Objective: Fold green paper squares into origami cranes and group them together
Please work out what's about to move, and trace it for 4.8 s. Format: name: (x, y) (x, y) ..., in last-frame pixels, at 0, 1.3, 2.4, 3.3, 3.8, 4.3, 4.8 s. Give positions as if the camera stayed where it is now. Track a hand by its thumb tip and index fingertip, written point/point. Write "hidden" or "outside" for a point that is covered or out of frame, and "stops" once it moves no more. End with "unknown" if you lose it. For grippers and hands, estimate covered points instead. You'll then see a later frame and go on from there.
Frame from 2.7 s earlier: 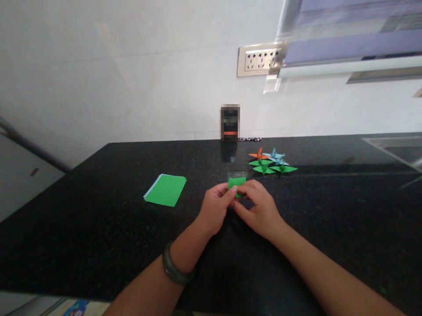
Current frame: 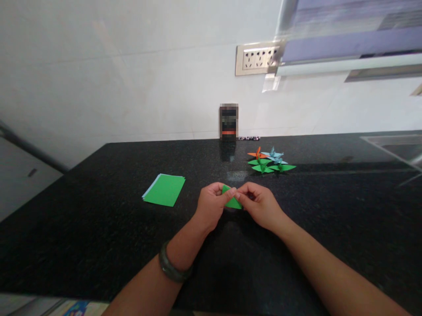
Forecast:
partly folded green origami paper: (231, 197) (236, 184) (233, 185) (231, 193) (232, 193) (238, 209) (244, 202)
left hand: (238, 188)/(231, 195) (230, 182)/(235, 180) (231, 184)/(233, 180) (235, 189)/(232, 188) (228, 180)/(232, 186) (236, 198)/(235, 180) (244, 199)/(236, 185)
right hand: (236, 194)/(237, 199) (243, 188)/(240, 192) (240, 190)/(236, 185) (231, 195)/(236, 196) (232, 195)/(235, 196) (235, 192)/(235, 192) (243, 182)/(246, 192)

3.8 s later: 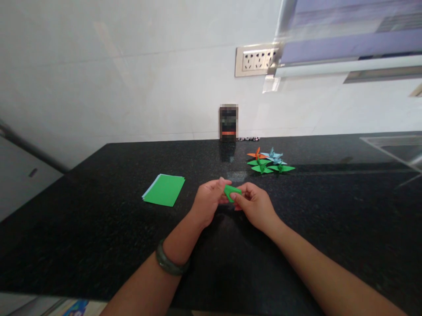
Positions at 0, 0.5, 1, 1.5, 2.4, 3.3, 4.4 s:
partly folded green origami paper: (231, 193) (237, 209) (243, 201) (240, 200) (229, 188) (238, 200) (236, 198)
left hand: (227, 180)/(231, 186) (235, 198)/(234, 180) (242, 199)/(234, 185) (248, 202)/(244, 207) (234, 186)/(235, 188) (237, 194)/(233, 192) (234, 191)/(235, 194)
right hand: (231, 194)/(234, 196) (233, 192)/(233, 192) (242, 183)/(245, 192) (241, 184)/(243, 193) (240, 192)/(235, 184) (240, 193)/(238, 192) (236, 192)/(238, 195)

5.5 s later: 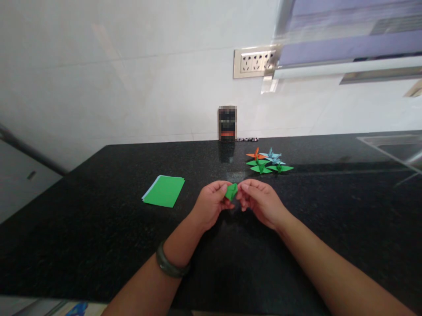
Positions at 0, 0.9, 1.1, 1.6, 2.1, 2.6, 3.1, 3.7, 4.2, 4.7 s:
partly folded green origami paper: (231, 191) (237, 196) (237, 199) (236, 198) (235, 200) (235, 192) (236, 189) (238, 192) (238, 186) (231, 184)
left hand: (230, 185)/(231, 187) (237, 194)/(233, 189) (237, 195)/(233, 192) (237, 189)/(236, 195) (236, 188)/(236, 197) (241, 193)/(237, 192) (234, 187)/(232, 190) (238, 191)/(238, 190) (241, 196)/(239, 181) (230, 182)/(232, 186)
right hand: (241, 186)/(238, 188) (237, 193)/(238, 189) (238, 192)/(239, 192) (240, 190)/(238, 192) (234, 192)/(236, 196) (238, 186)/(236, 187) (241, 185)/(240, 185) (239, 186)/(244, 191) (244, 183)/(246, 188) (241, 186)/(242, 191)

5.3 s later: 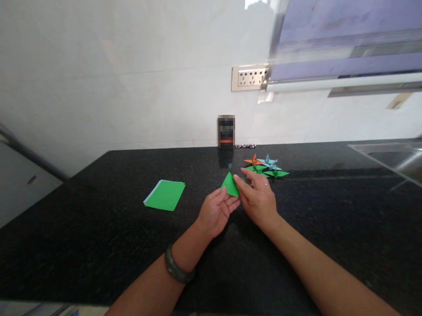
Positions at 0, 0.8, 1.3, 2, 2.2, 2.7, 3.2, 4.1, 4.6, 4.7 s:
partly folded green origami paper: (230, 185) (231, 187) (234, 189) (234, 191) (231, 198) (231, 197) (234, 200) (240, 200) stops
left hand: (228, 187)/(232, 186) (228, 187)/(233, 188) (236, 192)/(240, 191) (231, 192)/(237, 190) (234, 197)/(236, 193) (232, 193)/(237, 190) (239, 197)/(243, 193) (242, 196)/(247, 199) (239, 195)/(241, 189) (240, 196)/(244, 195)
right hand: (241, 186)/(233, 177) (241, 186)/(233, 182) (242, 187)/(240, 186) (238, 197)/(232, 198) (236, 201)/(229, 202) (232, 208)/(228, 206) (237, 198)/(236, 194) (241, 195)/(240, 198) (237, 198)/(236, 194) (237, 198)/(236, 196)

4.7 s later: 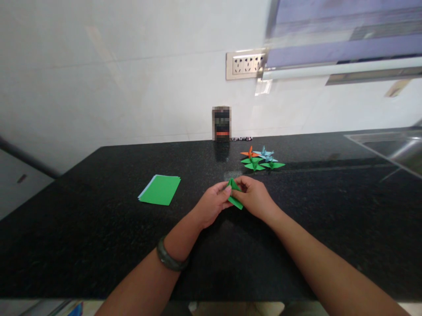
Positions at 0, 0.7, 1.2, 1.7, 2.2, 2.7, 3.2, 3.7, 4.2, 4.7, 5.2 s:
partly folded green origami paper: (234, 194) (233, 195) (228, 195) (226, 194) (224, 193) (229, 195) (225, 190) (230, 187) (229, 190) (230, 192) (231, 193)
left hand: (234, 188)/(238, 186) (234, 186)/(238, 195) (232, 185)/(232, 195) (228, 184)/(229, 196) (221, 185)/(224, 193) (225, 188)/(228, 187) (223, 182)/(223, 185) (232, 187)/(231, 186) (235, 189)/(234, 184) (237, 190)/(236, 186) (232, 191)/(232, 184)
right hand: (231, 190)/(231, 188) (229, 200)/(228, 188) (228, 195)/(226, 187) (226, 191)/(227, 186) (223, 191)/(223, 186) (231, 193)/(226, 187) (228, 187)/(230, 185) (234, 184)/(231, 179) stops

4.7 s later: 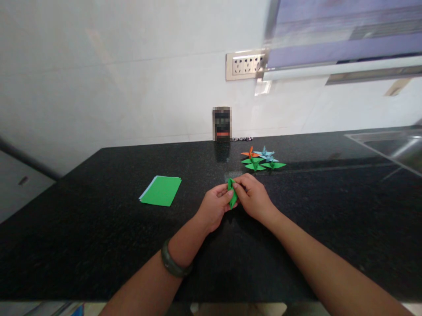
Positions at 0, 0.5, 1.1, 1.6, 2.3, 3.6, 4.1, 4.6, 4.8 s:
left hand: (238, 191)/(238, 187) (234, 192)/(234, 185) (235, 189)/(236, 190) (237, 193)/(236, 193) (238, 197)/(236, 199) (237, 193)/(236, 198) (238, 194)/(234, 198) (238, 193)/(236, 200) (237, 192)/(237, 201)

